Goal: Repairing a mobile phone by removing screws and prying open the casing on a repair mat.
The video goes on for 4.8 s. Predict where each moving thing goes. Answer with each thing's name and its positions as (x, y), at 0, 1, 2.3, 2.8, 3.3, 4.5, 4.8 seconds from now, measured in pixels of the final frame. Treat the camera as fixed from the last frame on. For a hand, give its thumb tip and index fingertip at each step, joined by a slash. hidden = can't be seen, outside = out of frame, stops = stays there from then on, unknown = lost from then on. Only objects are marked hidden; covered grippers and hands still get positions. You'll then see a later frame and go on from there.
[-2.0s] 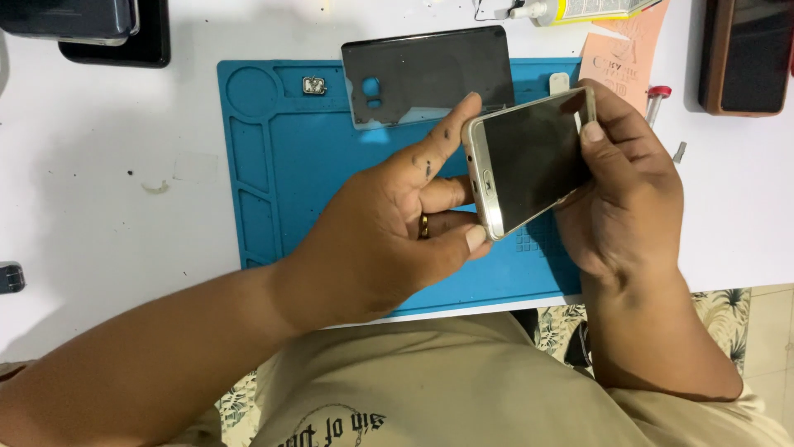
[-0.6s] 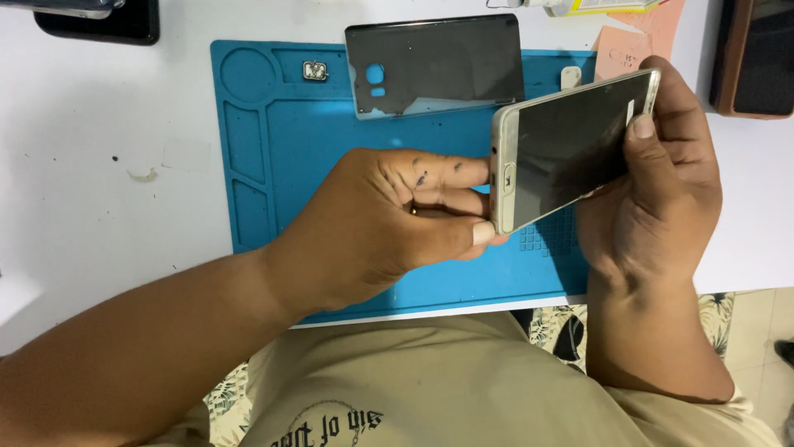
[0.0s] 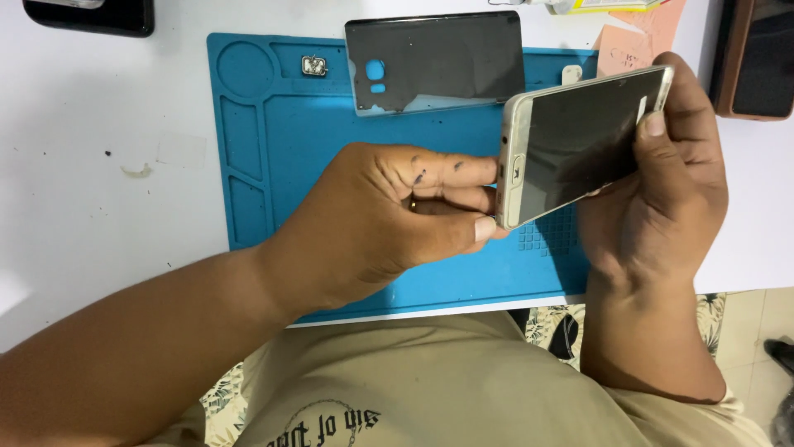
gold smartphone: (583, 145) (576, 145) (553, 119) (555, 135) (601, 121) (648, 98) (639, 99)
gold stylus pen: hidden hidden hidden (433, 180) (462, 160) (442, 76) (440, 77)
left hand: (494, 237)/(502, 169) (494, 232)/(501, 170) (452, 174)/(444, 114) (422, 172)/(375, 207) (395, 156)/(418, 127) (367, 78)/(384, 60) (376, 84)/(394, 76)
right hand: (651, 118)/(665, 65) (641, 120)/(651, 64) (649, 122)/(642, 75) (666, 134)/(696, 81) (705, 122)/(728, 78) (757, 123)/(783, 73) (745, 118)/(777, 76)

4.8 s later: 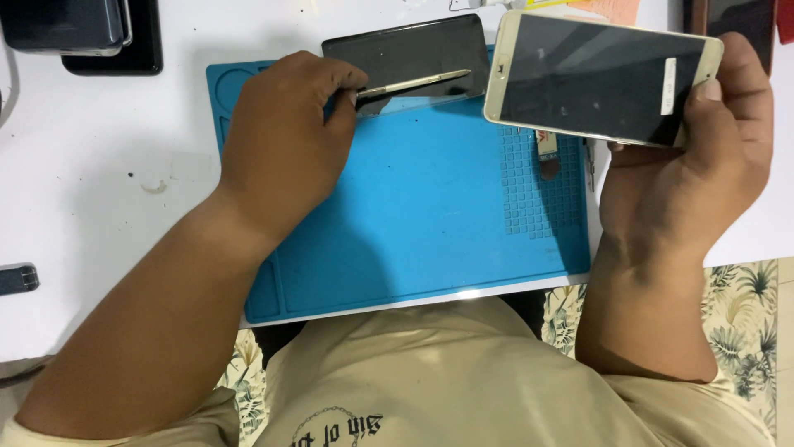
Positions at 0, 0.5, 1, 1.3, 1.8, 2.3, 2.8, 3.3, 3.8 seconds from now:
gold smartphone: (600, 81) (527, 99) (444, 99) (475, 133) (489, 174) (430, 262) (365, 211) (377, 219) (385, 218)
left hand: (350, 94)/(366, 85) (423, 162)/(420, 48) (368, 99)/(366, 82) (398, 109)/(410, 93) (416, 144)/(438, 121) (427, 293)/(480, 214) (378, 273)/(376, 184) (395, 277)/(391, 188) (397, 272)/(388, 185)
right hand: (699, 85)/(727, 43) (638, 96)/(638, 53) (591, 128)/(559, 140) (558, 196)/(574, 162) (580, 216)/(580, 183) (523, 261)/(487, 253) (576, 135)/(587, 117) (538, 127)/(520, 105) (540, 131)/(526, 105)

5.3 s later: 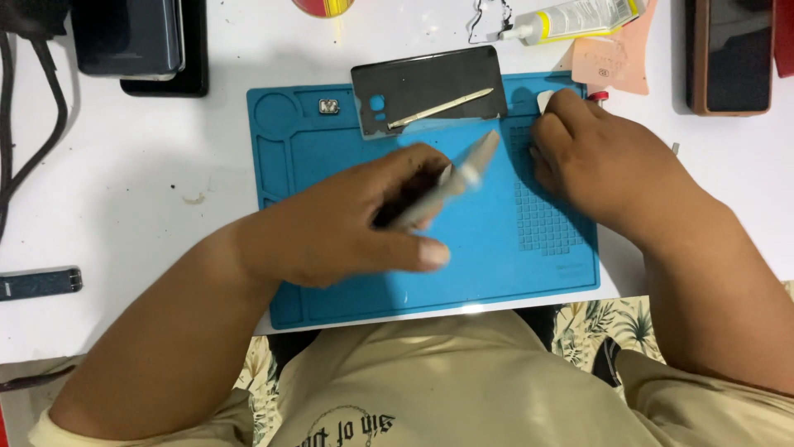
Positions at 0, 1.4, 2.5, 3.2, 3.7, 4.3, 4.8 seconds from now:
small scalpel blade: hidden hidden (495, 148) (498, 167) (502, 172) (504, 177) (505, 178)
left hand: (444, 256)/(450, 209) (438, 246)/(443, 142) (436, 248)/(434, 144) (431, 227)/(426, 133) (437, 220)/(433, 141) stops
right hand: (543, 153)/(557, 142) (540, 150)/(543, 144) (508, 161)/(505, 145) (499, 176)/(486, 175) (512, 188)/(488, 166) (509, 192)/(496, 173) (511, 193)/(498, 177)

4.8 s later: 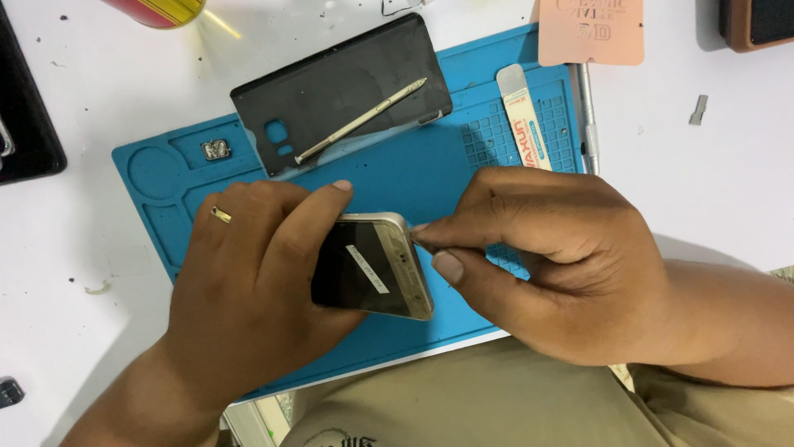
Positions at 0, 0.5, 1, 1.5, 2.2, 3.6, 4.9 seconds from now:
gold smartphone: (344, 264) (347, 261) (348, 273) (345, 280) (348, 301) (340, 284) (352, 324)
small scalpel blade: (426, 246) (426, 246) (429, 248) (433, 250) (445, 274) (429, 264) (454, 313)
left hand: (383, 262)/(338, 191) (346, 256)/(344, 196) (374, 276)/(357, 199) (379, 287)/(355, 206) (398, 302)/(362, 223) (375, 261)/(336, 209) (416, 319)/(369, 238)
right hand: (442, 256)/(419, 238) (442, 255)/(415, 242) (448, 259)/(425, 259) (448, 250)/(425, 253) (453, 269)/(429, 276) (452, 274)/(429, 263) (471, 318)/(450, 313)

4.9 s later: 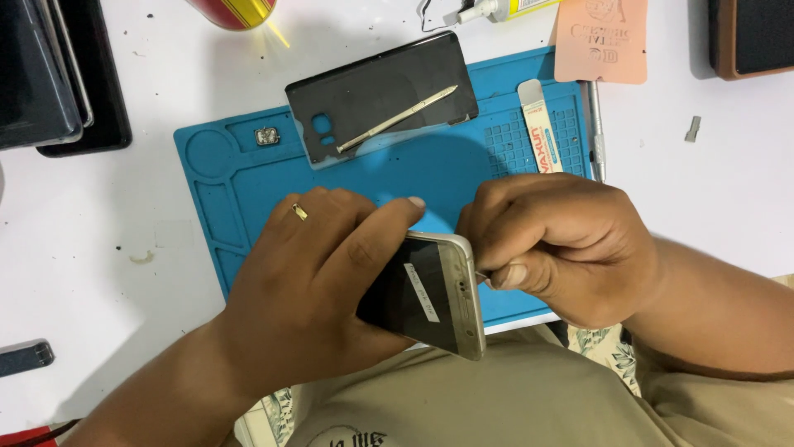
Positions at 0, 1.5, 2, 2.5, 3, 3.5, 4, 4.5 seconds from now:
gold smartphone: (390, 288) (374, 239) (372, 236) (344, 216) (353, 227) (359, 225) (372, 235) (385, 244)
small scalpel blade: (484, 277) hidden hidden (468, 198) stops
SIM card tray: hidden (450, 203) (455, 204) (454, 132) (458, 135) stops
left hand: (444, 291)/(413, 209) (379, 234)/(385, 175) (385, 241)/(382, 170) (369, 238)/(344, 146) (391, 266)/(368, 165) (377, 226)/(369, 159) (389, 218)/(389, 167) (394, 227)/(401, 174)
right hand: (503, 273)/(481, 276) (454, 201)/(451, 215) (473, 198)/(480, 213) (480, 132)/(483, 131) (478, 108)/(469, 104) (445, 214)/(428, 160) (456, 217)/(433, 175) (467, 212)/(442, 191)

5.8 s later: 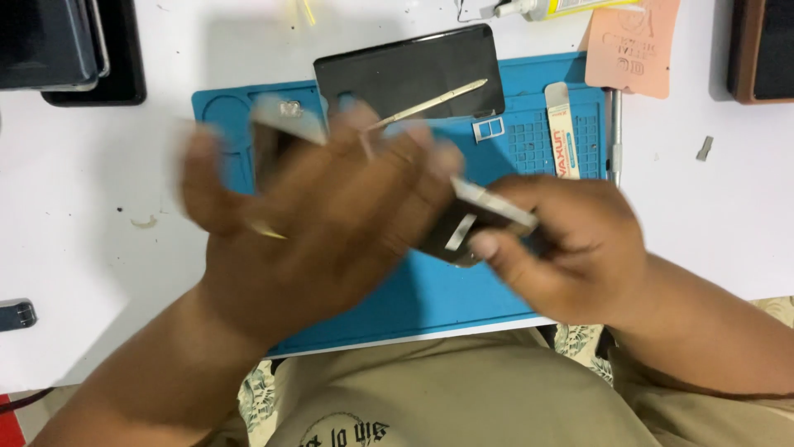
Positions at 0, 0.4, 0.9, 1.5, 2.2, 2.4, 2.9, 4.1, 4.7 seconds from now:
gold smartphone: (397, 192) (376, 151) (366, 179) (378, 181) (405, 203) (411, 209) (428, 227) (435, 242) (448, 269)
left hand: (432, 157)/(441, 151) (393, 205)/(287, 77) (428, 214)/(280, 63) (429, 220)/(298, 65) (451, 245)/(358, 75) (457, 245)/(373, 84) (471, 273)/(402, 113) (466, 293)/(415, 141) (450, 310)/(461, 178)
right hand: (480, 246)/(476, 222) (430, 287)/(450, 242) (448, 272)/(421, 219) (461, 268)/(447, 200) (453, 251)/(465, 250) (452, 255)/(464, 270) (492, 232)/(486, 176) (524, 255)/(505, 208) (522, 277)/(463, 207)

